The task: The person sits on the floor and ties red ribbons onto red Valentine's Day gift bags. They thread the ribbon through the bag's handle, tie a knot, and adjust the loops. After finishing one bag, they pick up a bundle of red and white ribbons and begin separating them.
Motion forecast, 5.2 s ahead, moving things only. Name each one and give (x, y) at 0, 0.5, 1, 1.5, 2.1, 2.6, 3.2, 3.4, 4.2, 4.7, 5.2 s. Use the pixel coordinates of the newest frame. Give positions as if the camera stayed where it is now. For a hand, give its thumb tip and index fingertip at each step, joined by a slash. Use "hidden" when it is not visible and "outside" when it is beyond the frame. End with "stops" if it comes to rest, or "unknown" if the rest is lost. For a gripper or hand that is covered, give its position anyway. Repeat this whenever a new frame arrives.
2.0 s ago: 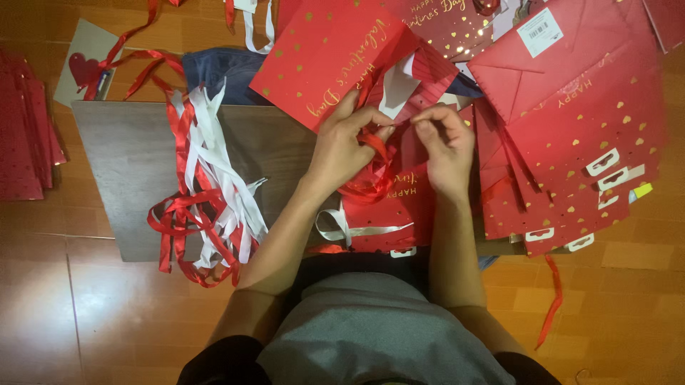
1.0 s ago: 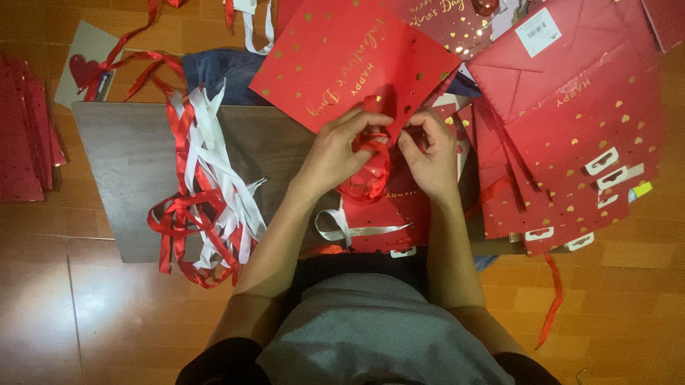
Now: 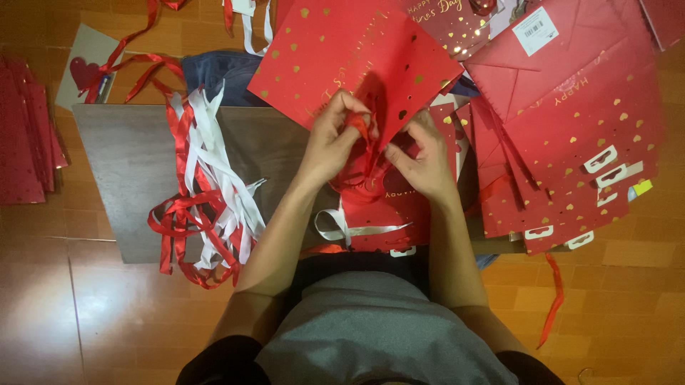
red Valentine's gift bag with gold hearts: (353, 66) (354, 65) (352, 66) (353, 67) (417, 83) (458, 91) (507, 100) (562, 113) (609, 142) (619, 122) (619, 122)
red satin ribbon: (364, 160) (368, 164) (364, 167) (364, 162) (353, 149) (334, 166) (304, 146) stops
left hand: (360, 123)/(363, 113) (380, 138)/(384, 123) (368, 142)/(383, 124) (358, 130)/(365, 117) (368, 143)/(371, 137) (351, 171)/(355, 132) (445, 176)/(445, 135) (465, 179)/(477, 112) (525, 197)/(585, 165) (477, 183)/(509, 139) (424, 166)/(436, 125)
right hand: (381, 146)/(384, 131) (394, 140)/(397, 127) (394, 143)/(396, 137) (409, 134)/(405, 131) (435, 161)/(444, 156) (501, 177)/(504, 170) (551, 205)/(583, 184) (608, 227)/(638, 210) (659, 221)/outside (531, 173)/(546, 165) (443, 152)/(456, 120)

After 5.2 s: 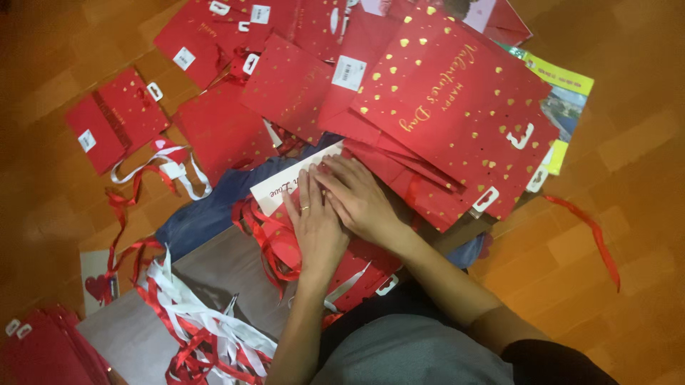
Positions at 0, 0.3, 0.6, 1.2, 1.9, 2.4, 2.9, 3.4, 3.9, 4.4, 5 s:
red Valentine's gift bag with gold hearts: (351, 255) (351, 255) (351, 255) (351, 255) (335, 217) (333, 214) (337, 207) (361, 185) (366, 136) (296, 141) (275, 147)
left hand: (336, 208)/(322, 175) (330, 202)/(313, 172) (316, 196)/(299, 163) (306, 175)/(277, 153) (302, 172)/(271, 148) (287, 166)/(270, 148) (280, 164)/(270, 146) (257, 179)/(248, 159) (256, 206)/(212, 188) (238, 215)/(218, 214) (317, 182)/(295, 171)
right hand: (330, 195)/(318, 170) (322, 198)/(312, 173) (317, 195)/(300, 170) (305, 155)/(290, 144) (324, 185)/(316, 151) (333, 181)/(316, 165) (353, 191)/(349, 169) (378, 182)/(372, 171) (398, 159)/(401, 166) (323, 199)/(323, 180) (325, 156)/(320, 157)

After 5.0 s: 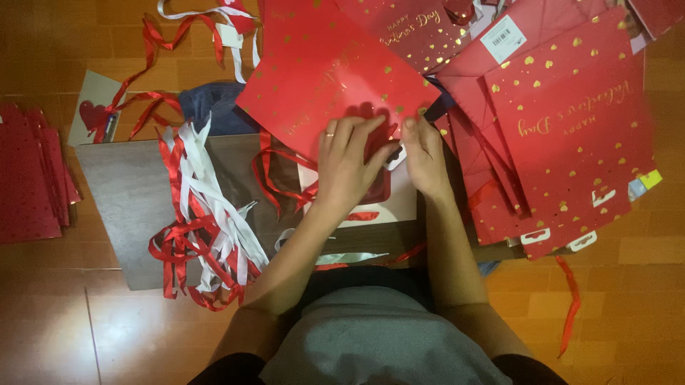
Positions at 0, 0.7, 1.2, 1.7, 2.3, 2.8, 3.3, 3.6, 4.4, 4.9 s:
red Valentine's gift bag with gold hearts: (332, 81) (313, 97) (303, 100) (300, 99) (310, 101) stops
red satin ribbon: (380, 123) (371, 114) (364, 135) (351, 139) (376, 114) (368, 111) (352, 117) stops
left hand: (393, 144)/(379, 122) (376, 128)/(366, 111) (368, 138)/(364, 138) (339, 134)/(357, 132) (376, 135)/(371, 110) (367, 121)/(357, 117) stops
right hand: (409, 121)/(395, 119) (390, 135)/(381, 98) (364, 154)/(365, 114) (349, 164)/(356, 110) (381, 150)/(392, 92) (390, 144)/(407, 100) (393, 130)/(399, 113) (391, 126)/(413, 93) (386, 124)/(398, 108) (377, 132)/(382, 123)

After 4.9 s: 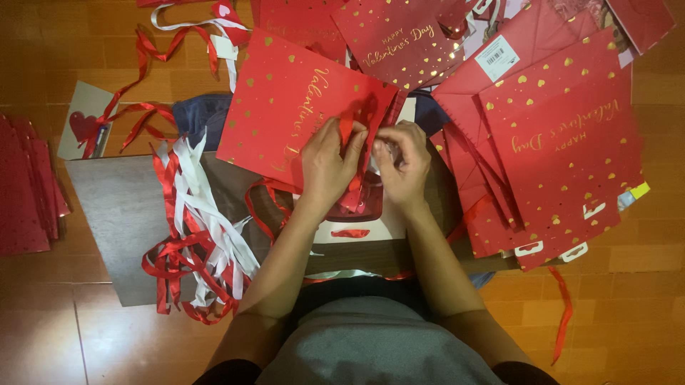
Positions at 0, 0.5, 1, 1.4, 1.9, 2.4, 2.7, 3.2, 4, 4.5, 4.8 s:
red satin ribbon: (347, 129) (347, 129) (349, 132) (353, 130) (351, 149) (363, 168) (373, 167) (377, 156) (347, 139) (339, 141) (341, 141)
left hand: (363, 132)/(353, 127) (362, 132)/(358, 125) (366, 134)/(365, 127) (367, 131)/(364, 125) (378, 164)/(366, 148) (374, 205)/(351, 177) (375, 181)/(361, 177) (372, 182)/(370, 169) (356, 139)/(352, 139) (349, 133)/(346, 134) (354, 136)/(351, 133)
right hand: (375, 143)/(381, 135) (375, 140)/(381, 130) (385, 138)/(385, 133) (387, 135)/(391, 127) (389, 134)/(398, 121) (396, 134)/(413, 115) (395, 132)/(403, 117) (396, 133)/(391, 126) (368, 149)/(370, 125) (374, 146)/(379, 135) (373, 150)/(379, 144)

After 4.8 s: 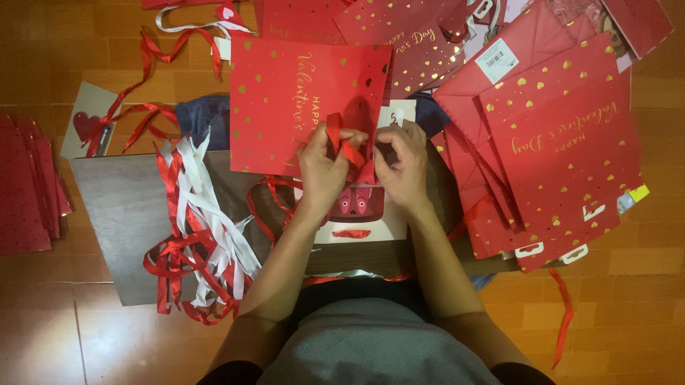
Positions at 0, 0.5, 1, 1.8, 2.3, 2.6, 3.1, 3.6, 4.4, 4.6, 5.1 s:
red Valentine's gift bag with gold hearts: (307, 109) (308, 109) (309, 109) (309, 109) (310, 109) (310, 109) (311, 109) (310, 110) (306, 131) stops
red satin ribbon: (342, 141) (349, 141) (347, 141) (348, 141) (349, 141) (341, 139) (355, 141) (356, 149) (361, 219) (363, 146) (361, 143)
left hand: (356, 137)/(352, 133) (363, 141)/(361, 133) (362, 141)/(359, 133) (361, 140)/(360, 133) (366, 142)/(361, 131) (347, 140)/(356, 124) (354, 151)/(368, 132) (351, 163)/(358, 141) (342, 229)/(363, 202) (357, 166)/(358, 134) (369, 167)/(358, 145)
right hand: (374, 151)/(380, 144) (376, 152)/(380, 142) (376, 148)/(379, 148) (380, 145)/(381, 140) (378, 147)/(382, 141) (380, 146)/(383, 140) (390, 141)/(418, 100) (388, 139)/(395, 106) (397, 170)/(380, 154) (396, 166)/(380, 153) (393, 153)/(384, 136)

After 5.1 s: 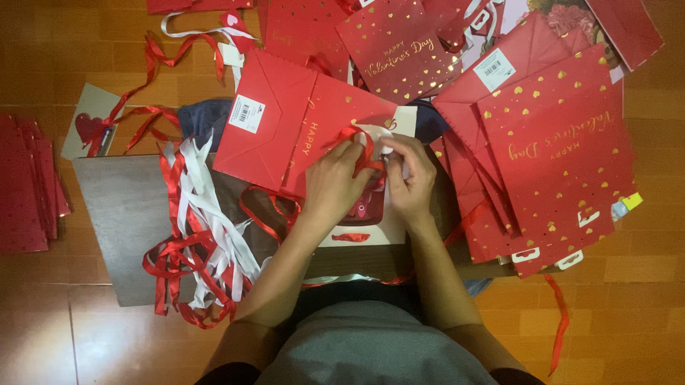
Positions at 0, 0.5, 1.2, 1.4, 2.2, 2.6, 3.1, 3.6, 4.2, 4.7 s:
red Valentine's gift bag with gold hearts: (304, 130) (306, 130) (309, 133) (309, 133) (308, 134) (301, 145) stops
red satin ribbon: (362, 145) (363, 137) (365, 144) (363, 144) (363, 169) (361, 175) (367, 185) (366, 183) (376, 208) (367, 200)
white heart-shaped gift tag: (374, 137) (378, 141) (378, 144) (380, 144) (376, 152) (361, 147) (389, 187) (371, 183) (379, 187) (386, 191)
left hand: (369, 169)/(359, 148) (373, 159)/(366, 132) (375, 171)/(363, 150) (373, 174)/(364, 152) (378, 185)/(379, 180) (360, 168)/(364, 164) (379, 180)/(374, 174) (368, 170)/(364, 175) (381, 198)/(372, 202) (372, 193)/(366, 194)
right hand: (393, 156)/(385, 139) (389, 148)/(388, 133) (394, 151)/(393, 130) (397, 152)/(398, 129) (359, 177)/(366, 136) (350, 180)/(363, 143) (373, 180)/(375, 164) (373, 183)/(370, 166) (372, 169)/(379, 154) (365, 188)/(377, 179)

